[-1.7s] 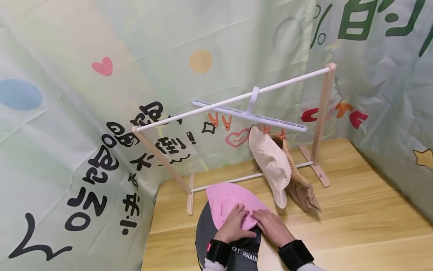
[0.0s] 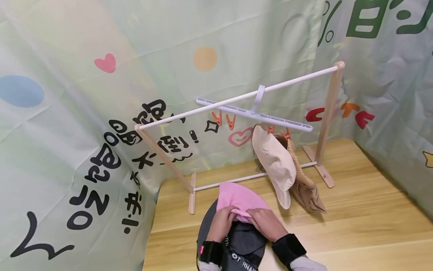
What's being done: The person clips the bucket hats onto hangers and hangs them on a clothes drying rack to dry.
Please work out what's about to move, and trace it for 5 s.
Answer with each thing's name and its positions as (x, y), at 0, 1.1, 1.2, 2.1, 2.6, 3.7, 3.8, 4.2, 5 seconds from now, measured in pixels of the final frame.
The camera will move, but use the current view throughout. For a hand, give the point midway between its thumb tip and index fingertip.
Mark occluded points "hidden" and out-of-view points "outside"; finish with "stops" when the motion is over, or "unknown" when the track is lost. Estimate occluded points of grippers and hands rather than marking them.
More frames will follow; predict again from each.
pink bucket hat: (240, 201) (240, 198) (241, 198) (251, 199) (252, 195) (250, 183) (250, 183) (249, 179) (248, 173)
left hand: (241, 215) (234, 191) (234, 189) (239, 176) (242, 168) (241, 155) (241, 154) (240, 149) (236, 139)
right hand: (251, 220) (254, 203) (255, 202) (261, 192) (262, 187) (259, 175) (258, 175) (256, 170) (257, 163)

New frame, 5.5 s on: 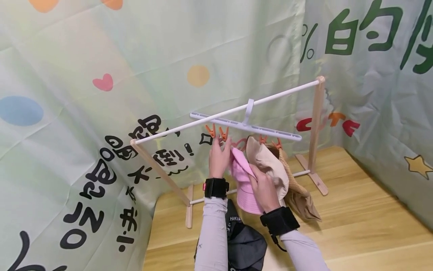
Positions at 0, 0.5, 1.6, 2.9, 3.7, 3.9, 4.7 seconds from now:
pink bucket hat: (244, 181) (247, 178) (248, 178) (247, 177) (248, 176) (247, 173) (245, 161)
left hand: (227, 135) (230, 128) (238, 128) (242, 130) stops
right hand: (252, 169) (254, 167) (255, 167) (257, 161) (261, 161) (256, 158) (247, 156)

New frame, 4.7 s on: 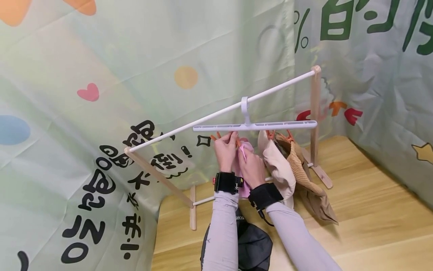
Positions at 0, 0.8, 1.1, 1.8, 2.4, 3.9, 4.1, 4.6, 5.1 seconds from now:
pink bucket hat: (244, 160) (246, 151) (246, 151) (245, 163) (248, 163) stops
dark gray bucket hat with lettered band: (248, 242) (248, 242) (248, 242) (248, 242) (248, 242) (241, 253) stops
left hand: (239, 131) (242, 132) (243, 133) (240, 137) (237, 158) (263, 228) (264, 232) (261, 232) (259, 228)
right hand: (245, 156) (243, 149) (244, 149) (247, 156) (256, 171) (265, 206) (267, 212) (267, 219) (265, 226)

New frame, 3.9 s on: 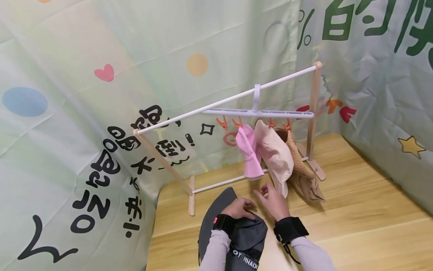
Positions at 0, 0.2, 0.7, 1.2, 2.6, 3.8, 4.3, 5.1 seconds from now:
dark gray bucket hat with lettered band: (238, 236) (239, 235) (240, 236) (239, 235) (235, 225) (237, 204) (242, 197) (251, 191)
left hand: (259, 214) (260, 218) (258, 218) (256, 214) (240, 188) (238, 159) (237, 148) (228, 123)
right hand: (263, 193) (264, 199) (264, 206) (262, 212) (243, 200) (242, 175) (245, 168) (250, 164)

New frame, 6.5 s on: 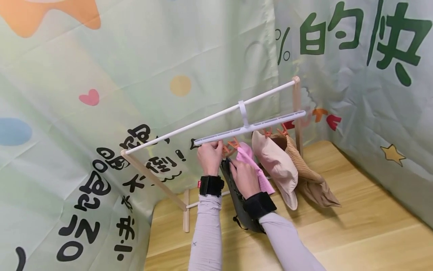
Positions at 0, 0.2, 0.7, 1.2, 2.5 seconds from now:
right hand: (234, 167) (234, 164) (230, 156) (230, 162) (233, 163)

